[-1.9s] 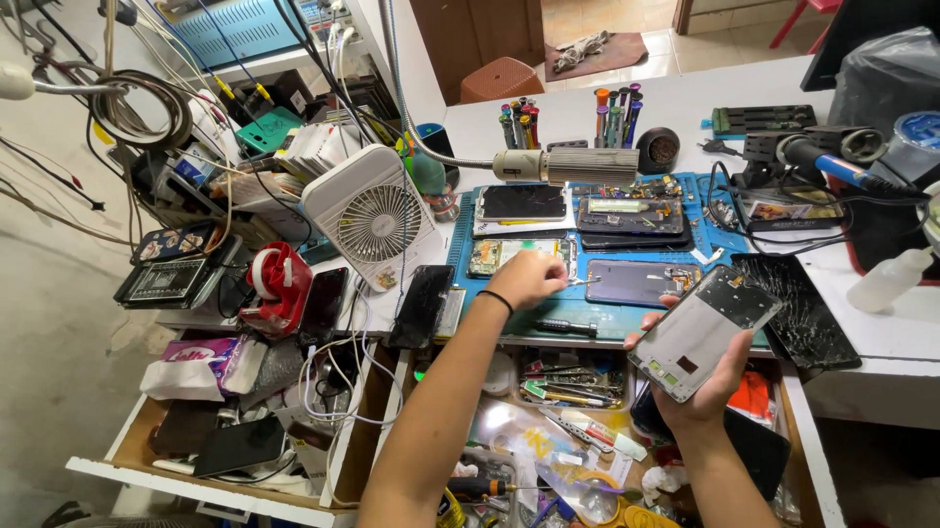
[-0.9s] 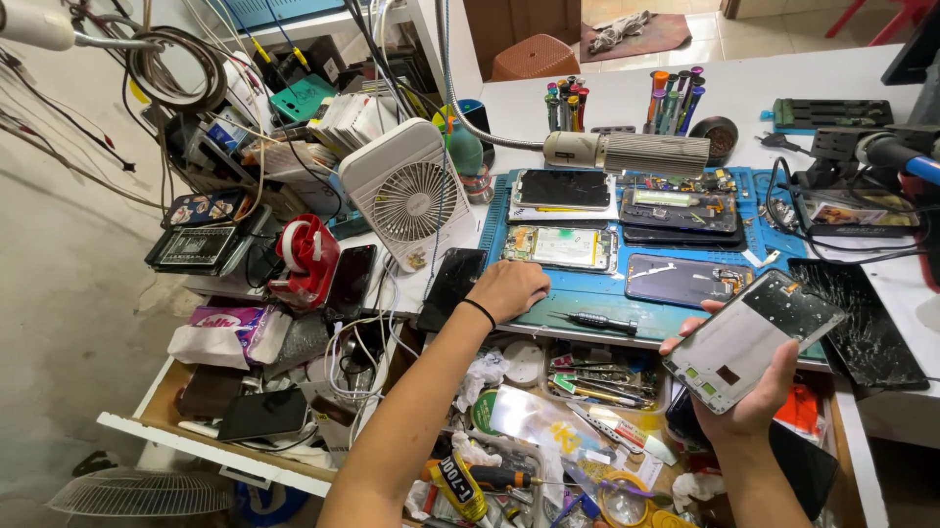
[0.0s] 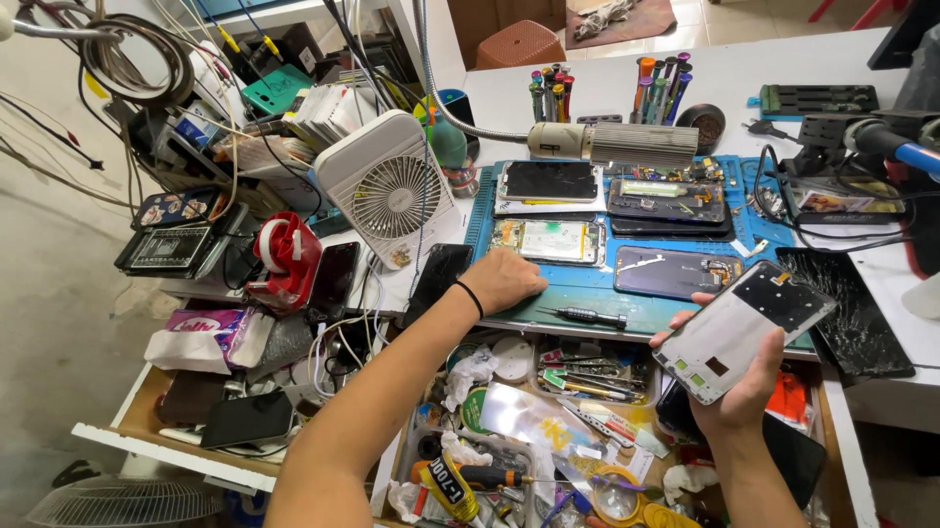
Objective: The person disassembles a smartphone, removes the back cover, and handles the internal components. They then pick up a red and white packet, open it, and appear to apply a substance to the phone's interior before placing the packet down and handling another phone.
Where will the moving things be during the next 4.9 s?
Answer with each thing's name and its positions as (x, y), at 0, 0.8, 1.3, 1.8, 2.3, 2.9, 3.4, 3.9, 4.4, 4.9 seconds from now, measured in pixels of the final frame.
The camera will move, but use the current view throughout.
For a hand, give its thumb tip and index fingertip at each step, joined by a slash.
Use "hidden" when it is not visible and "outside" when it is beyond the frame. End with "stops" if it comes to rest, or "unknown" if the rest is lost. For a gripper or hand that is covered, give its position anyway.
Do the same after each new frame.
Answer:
opened smartphone frame: (743, 331) (772, 330) (759, 330) (764, 329) (770, 326) (771, 327) (774, 329) stops
left hand: (516, 274)/(521, 289) (627, 249)/(634, 257) (537, 291)/(535, 290) (523, 276)/(531, 288) (592, 262)/(582, 269) (596, 227)/(595, 228) (538, 283)/(532, 288) (649, 266)/(643, 274) (661, 281)/(645, 291) (660, 273)/(651, 285)
right hand: (779, 331)/(696, 303) (813, 329)/(734, 298) (795, 328)/(715, 300) (797, 328)/(732, 298) (805, 323)/(741, 296) (807, 324)/(742, 296) (812, 325)/(744, 296) stops

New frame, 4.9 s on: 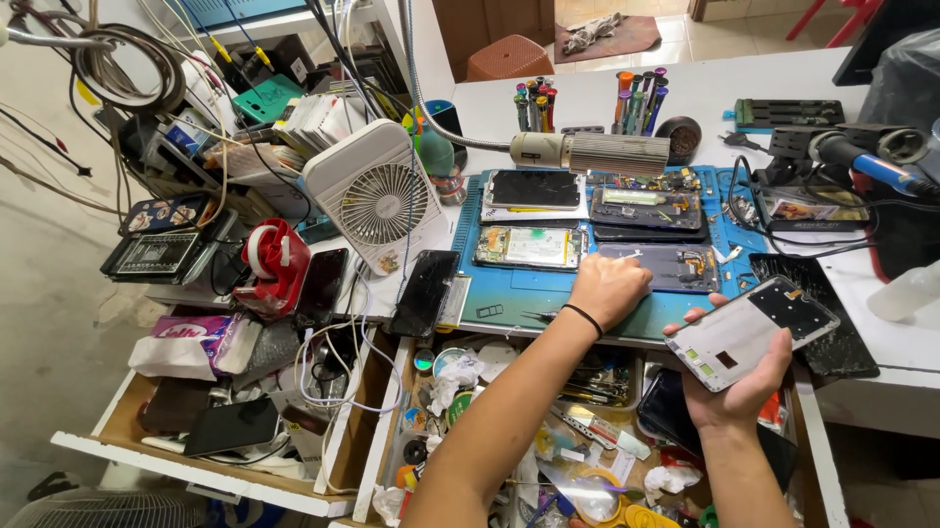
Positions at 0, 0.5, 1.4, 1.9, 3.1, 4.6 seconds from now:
opened smartphone frame: (750, 331) (752, 330) (749, 328) (710, 331) (597, 325) (599, 363)
left hand: (640, 279)/(633, 291) (546, 255)/(577, 257) (632, 264)/(625, 267) (588, 315)/(606, 290) (565, 354)/(579, 338) (529, 339)/(528, 301)
right hand: (785, 329)/(717, 301) (785, 329)/(721, 301) (778, 326)/(711, 302) (736, 326)/(670, 303) (627, 341)/(605, 368) (624, 348)/(613, 384)

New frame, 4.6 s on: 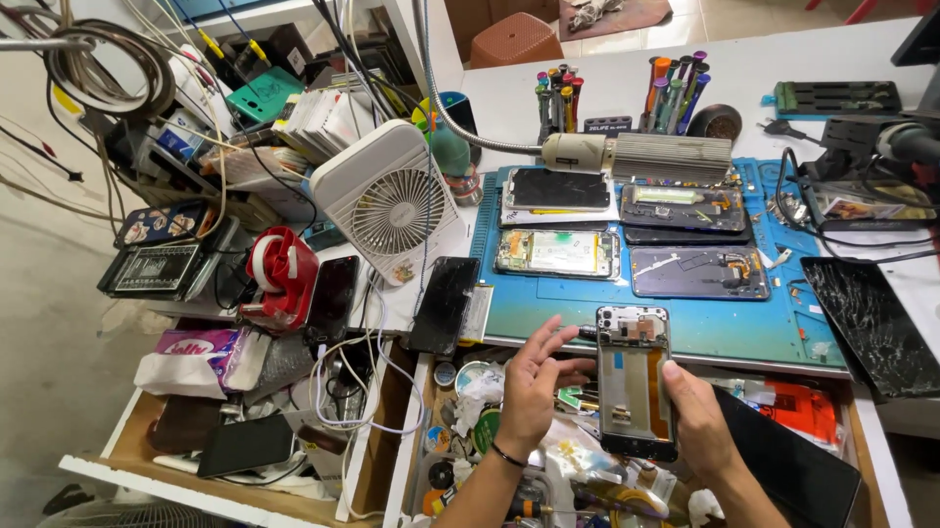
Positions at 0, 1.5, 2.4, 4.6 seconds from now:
opened smartphone frame: (636, 381) (615, 402) (643, 372) hidden
left hand: (560, 358)/(557, 315) (566, 355)/(568, 339) (592, 371)/(601, 375) unknown
right hand: (664, 365)/(653, 405) (639, 382)/(655, 421) (682, 358)/(634, 362) unknown

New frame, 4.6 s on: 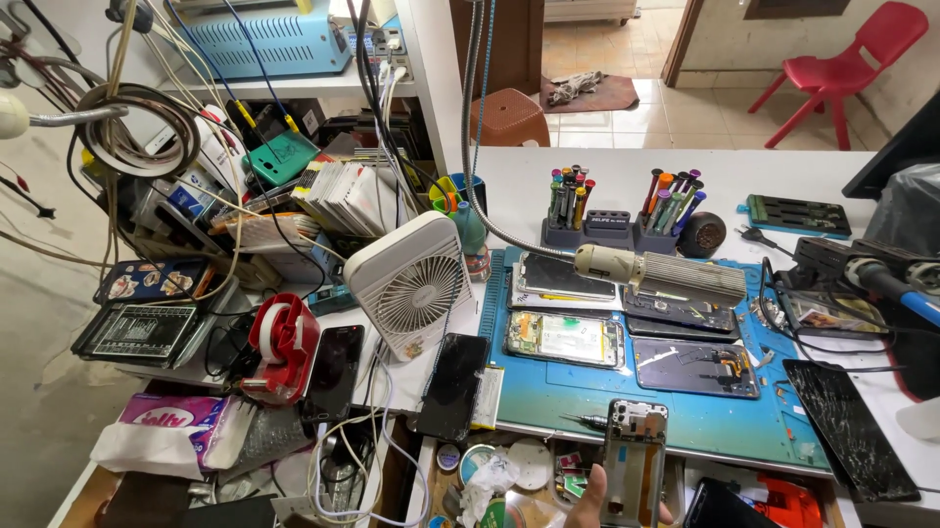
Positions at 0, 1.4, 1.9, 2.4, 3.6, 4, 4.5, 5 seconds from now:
opened smartphone frame: hidden (628, 465) (630, 469) (565, 464) outside outside outside (591, 480)
red and white packet: hidden hidden hidden outside outside (806, 519) (805, 523) outside

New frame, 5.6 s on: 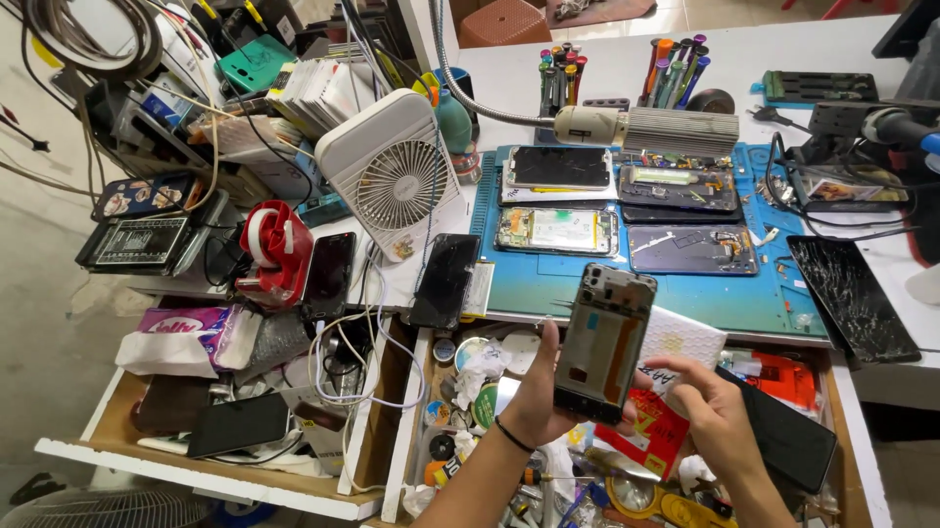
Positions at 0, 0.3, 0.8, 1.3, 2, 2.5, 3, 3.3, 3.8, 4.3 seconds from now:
opened smartphone frame: (604, 345) (642, 374) (664, 362) (655, 364) (666, 359) (685, 348) (673, 351) (674, 353) (678, 356) (693, 352)
red and white packet: (662, 399) (627, 323) (658, 435) (649, 435) (658, 432) (660, 422) (653, 429) (655, 429) (660, 427) (668, 428)
silver phone battery: (479, 289) (479, 289) (479, 289) (479, 289) (479, 289) (479, 289) (479, 259) (504, 276) (602, 334) (657, 351)
left hand: (548, 323)/(642, 349) (583, 336)/(666, 391) (624, 366)/(627, 387) (622, 362)/(621, 391) (628, 381)/(636, 377) (486, 321)/(484, 279) (478, 282)/(474, 264) (501, 290)/(496, 274) (593, 349)/(575, 331) (649, 369)/(644, 357)
right hand: (680, 382)/(649, 366) (661, 383)/(658, 414) (677, 371)/(692, 411) (670, 370)/(677, 403) (679, 366)/(687, 403) (701, 356)/(690, 388) (688, 357)/(680, 382) (689, 355)/(682, 380) (689, 360)/(689, 392) (685, 368)/(693, 415)

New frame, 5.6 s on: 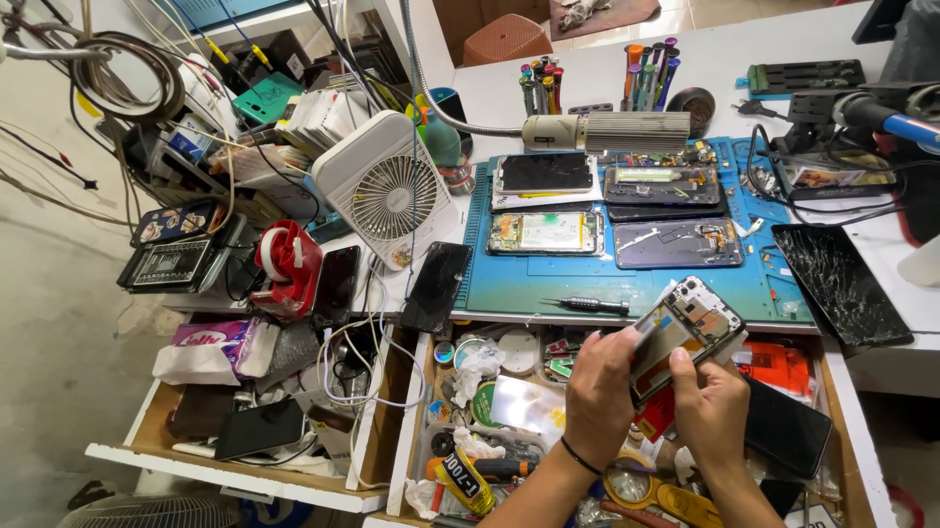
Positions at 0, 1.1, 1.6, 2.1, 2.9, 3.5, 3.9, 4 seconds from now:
silver phone battery: (640, 349) (635, 336) (636, 336) (632, 337) (628, 335) (632, 332) (654, 340) (654, 338)
left hand: (629, 359)/(631, 335) (621, 353)/(616, 354) (610, 354)/(626, 338) (631, 365)/(633, 351) (623, 368)/(627, 360) (606, 358)/(621, 345) (621, 368)/(637, 342) (630, 374)/(645, 348)

